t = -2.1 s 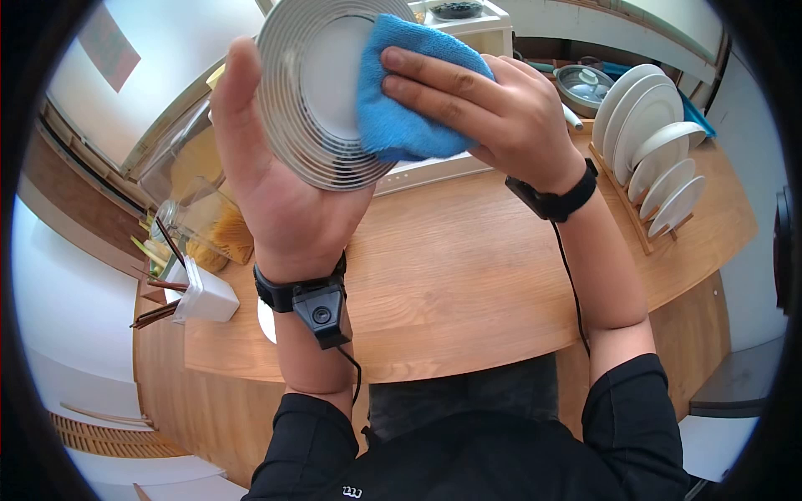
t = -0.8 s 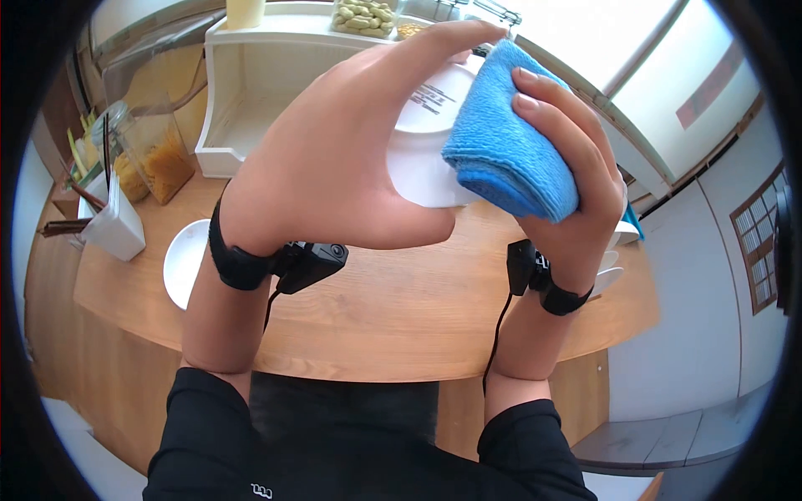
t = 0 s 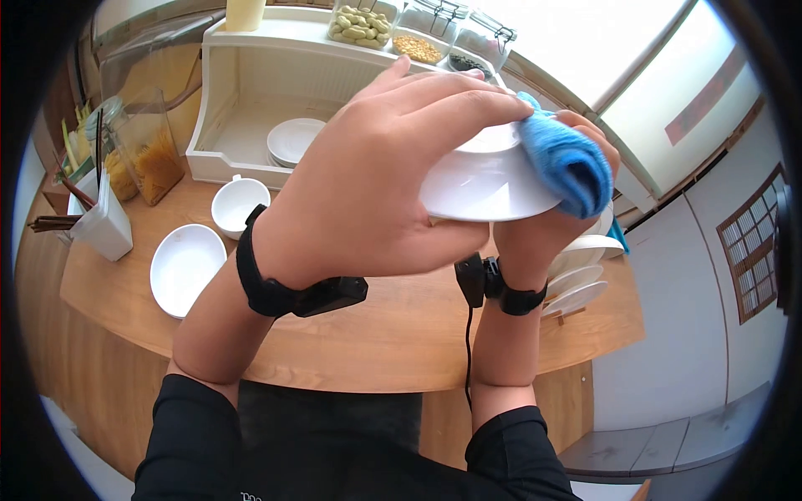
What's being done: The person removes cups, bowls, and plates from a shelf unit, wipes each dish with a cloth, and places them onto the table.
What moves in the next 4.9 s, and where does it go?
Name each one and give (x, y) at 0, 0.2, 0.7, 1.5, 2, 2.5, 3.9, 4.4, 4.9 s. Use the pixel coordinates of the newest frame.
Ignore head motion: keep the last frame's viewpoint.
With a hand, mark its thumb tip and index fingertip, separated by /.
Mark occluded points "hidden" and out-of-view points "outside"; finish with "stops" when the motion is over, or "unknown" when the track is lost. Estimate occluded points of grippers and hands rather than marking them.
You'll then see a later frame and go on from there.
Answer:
white plate with striped rim: (489, 163) (508, 167) (508, 184) (493, 206) (543, 182) (505, 207) (551, 195) (512, 193) (534, 270)
blue cloth: (564, 157) (583, 160) (581, 143) (568, 135) (608, 151) (599, 173) (624, 187) (614, 203) (513, 131)
left hand: (455, 189)/(520, 114) (462, 164)/(487, 125) (481, 183)/(499, 136) (487, 189)/(481, 136) (508, 219)/(548, 149) (494, 198)/(504, 152) (507, 220)/(574, 174) (500, 212)/(523, 158) (508, 284)/(559, 218)
right hand: (505, 140)/(560, 129) (515, 141)/(567, 123) (520, 163)/(550, 133) (509, 182)/(515, 132) (573, 155)/(581, 144) (496, 186)/(568, 146) (561, 160)/(602, 150) (589, 185)/(613, 160) (545, 251)/(540, 182)

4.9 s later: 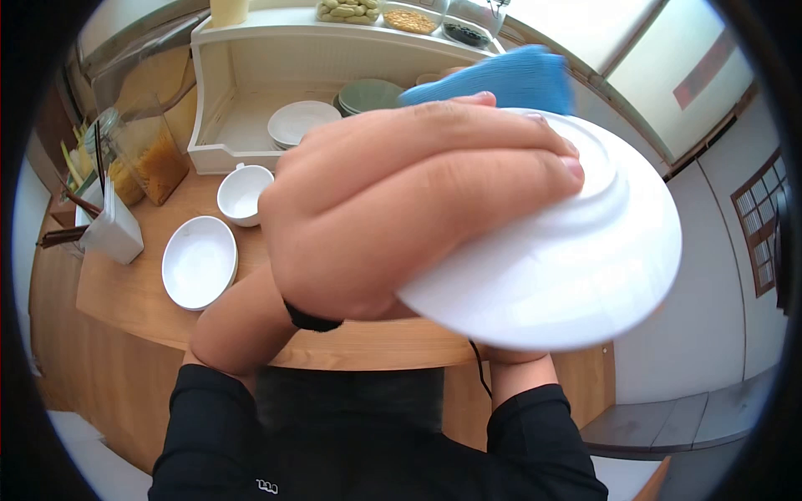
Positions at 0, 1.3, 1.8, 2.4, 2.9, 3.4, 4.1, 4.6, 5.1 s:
white plate with striped rim: (541, 225) (482, 141) (488, 131) (521, 124) (533, 152) (544, 193) (524, 147) (521, 185) (562, 161)
blue cloth: (508, 83) (577, 69) (572, 81) (608, 138) (632, 147) (574, 94) (615, 153) (599, 106) (651, 179)
left hand: (511, 239)/(559, 158) (465, 111)/(433, 61) (458, 98)/(446, 74) (470, 131)/(484, 87) (488, 141)/(501, 98) (525, 173)/(548, 124) (494, 152)/(524, 100) (513, 184)/(521, 120) (543, 180)/(565, 132)
right hand: (553, 207)/(543, 136) (575, 145)/(537, 88) (513, 134)/(515, 89) (549, 101)/(599, 101) (608, 155)/(611, 100) (574, 146)/(562, 111) (582, 127)/(614, 105) (520, 141)/(567, 104) (609, 168)/(639, 138)

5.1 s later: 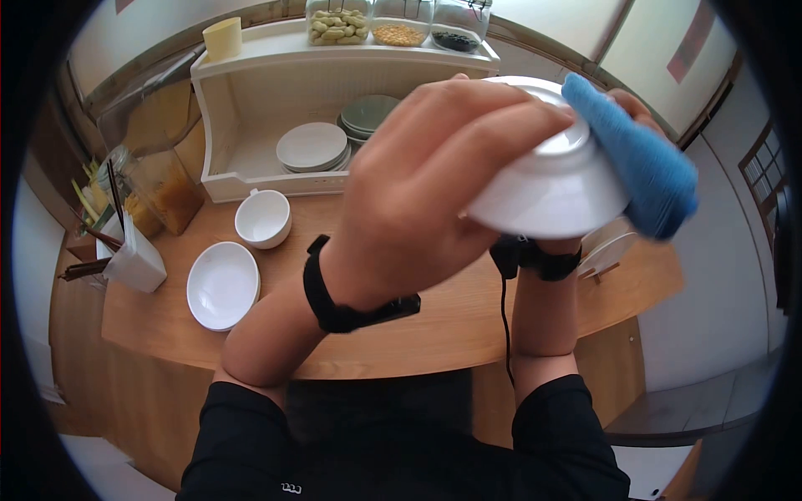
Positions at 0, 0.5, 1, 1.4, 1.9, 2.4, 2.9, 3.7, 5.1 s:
white plate with striped rim: (546, 157) (507, 202) (448, 97) (378, 61) (313, 65) (343, 82) (327, 77) (412, 79) (381, 174)
blue cloth: (639, 160) (639, 170) (557, 129) (561, 99) (355, 133) (384, 129) (364, 131) (468, 123) (594, 165)
left hand: (528, 177)/(539, 130) (492, 225)/(515, 175) (406, 106)/(413, 83) (326, 52)/(364, 40) (224, 61)/(319, 15) (307, 55)/(335, 12) (220, 37)/(322, 12) (472, 107)/(415, 32) (311, 138)/(397, 115)
right hand: (595, 156)/(623, 121) (571, 171)/(603, 110) (561, 115)/(550, 129) (547, 89)/(546, 82) (376, 158)/(340, 99) (402, 163)/(369, 80) (390, 149)/(348, 110) (449, 132)/(424, 111) (596, 237)/(523, 140)

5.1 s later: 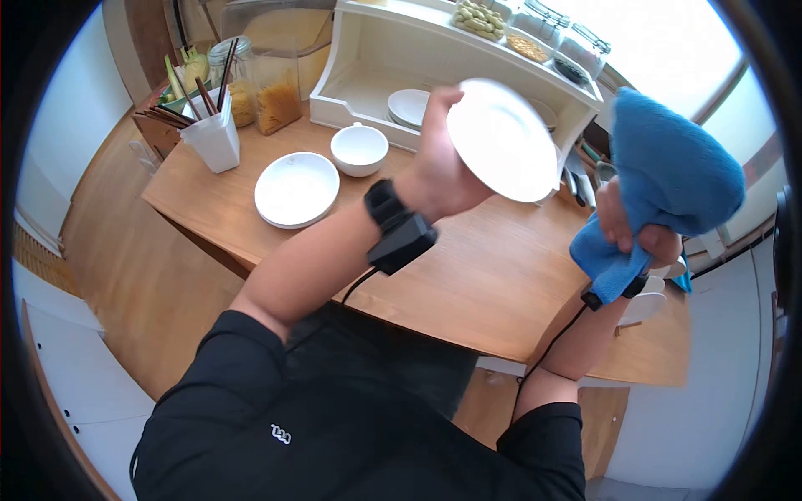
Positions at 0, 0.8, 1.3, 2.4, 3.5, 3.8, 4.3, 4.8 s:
white plate with striped rim: (501, 138) (511, 257) (518, 134) (514, 71) (552, 77) (533, 50) (510, 63) (584, 112)
blue cloth: (658, 182) (603, 242) (541, 146) (538, 113) (567, 125) (563, 179) (583, 172) (679, 138)
left hand: (462, 87)/(527, 101) (497, 189)/(534, 229) (470, 64)/(549, 93) (541, 63)/outside (540, 26)/(563, 20) outside outside/(477, 15) (596, 69)/(566, 64)
right hand: (648, 235)/(614, 149) (606, 272)/(601, 216) (565, 185)/(547, 116) (531, 146)/(533, 94) (558, 144)/(561, 79) (557, 203)/(538, 127) (510, 233)/(551, 101) (650, 129)/(653, 114)

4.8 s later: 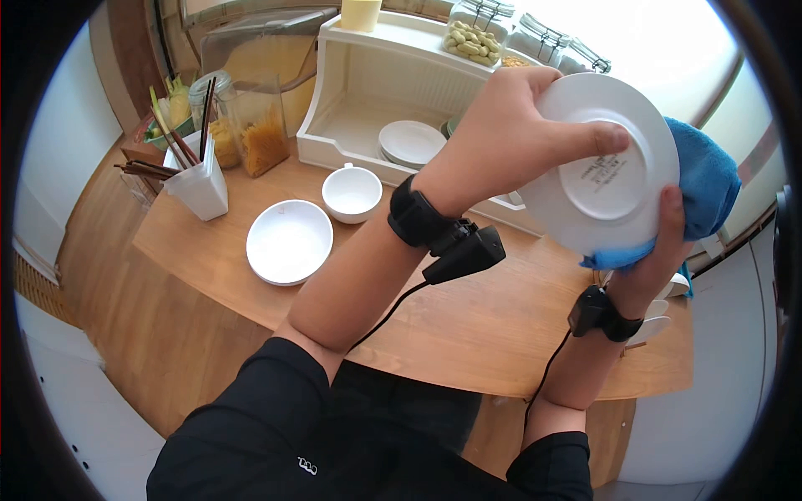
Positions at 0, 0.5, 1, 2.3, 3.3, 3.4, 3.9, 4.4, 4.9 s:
white plate with striped rim: (599, 165) (566, 117) (587, 117) (547, 58) (533, 63) (536, 65) (545, 69) (523, 112) (542, 158)
blue cloth: (695, 188) (586, 157) (626, 162) (469, 222) (559, 140) (558, 139) (565, 147) (560, 150) (569, 223)
left hand: (622, 126)/(580, 109) (569, 75)/(560, 99) (514, 26)/(560, 51) outside (447, 2)/(501, 6) (454, 2)/(504, 9) outside/(508, 14) (494, 8)/(491, 37) (502, 36)/(523, 72)
right hand: (668, 183)/(668, 158) (580, 174)/(597, 112) (613, 166)/(644, 118) (454, 255)/(438, 228) (534, 176)/(532, 124) (539, 178)/(526, 125) (543, 177)/(540, 151) (541, 179)/(543, 163) (515, 215)/(545, 242)

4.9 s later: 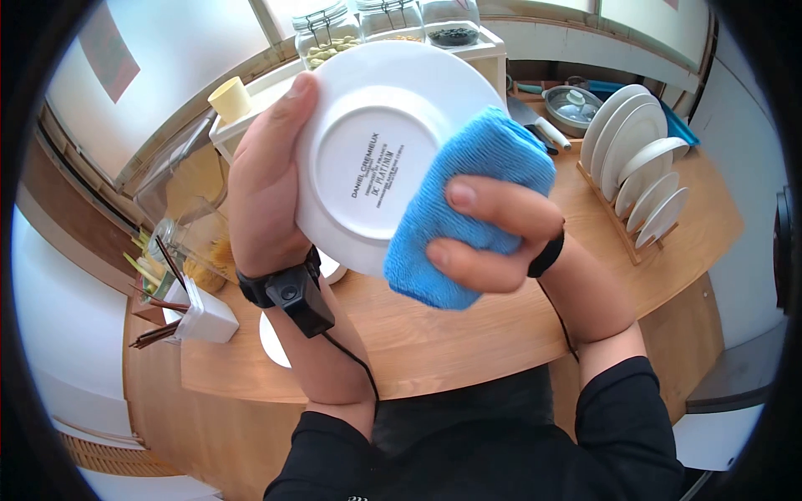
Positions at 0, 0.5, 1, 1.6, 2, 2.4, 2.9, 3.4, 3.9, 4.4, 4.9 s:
white plate with striped rim: (395, 160) (494, 132) (534, 88) (520, 130) (517, 136) (535, 145) (569, 122) (592, 132) (429, 88) (454, 98) (429, 94)
blue cloth: (466, 207) (586, 127) (589, 68) (568, 72) (558, 72) (552, 64) (627, 73) (685, 141) (530, 79) (514, 115) (521, 98)
left hand: (279, 81)/(337, 83) (390, 69)/(439, 60) (476, 91)/(432, 79) (485, 117)/(500, 84) (496, 127)/(495, 91) (532, 143)/(509, 100) (489, 112)/(421, 46) (420, 83)/(470, 80) (356, 77)/(389, 57) (404, 67)/(445, 62) (382, 53)/(421, 52)
right hand: (414, 228)/(428, 260) (519, 196)/(589, 129) (548, 69)/(553, 61) (526, 82)/(543, 50) (532, 95)/(515, 60) (548, 105)/(524, 78) (599, 79)/(608, 57) (643, 185)/(684, 133) (517, 94)/(523, 62) (502, 97)/(516, 69) (483, 120)/(505, 97)

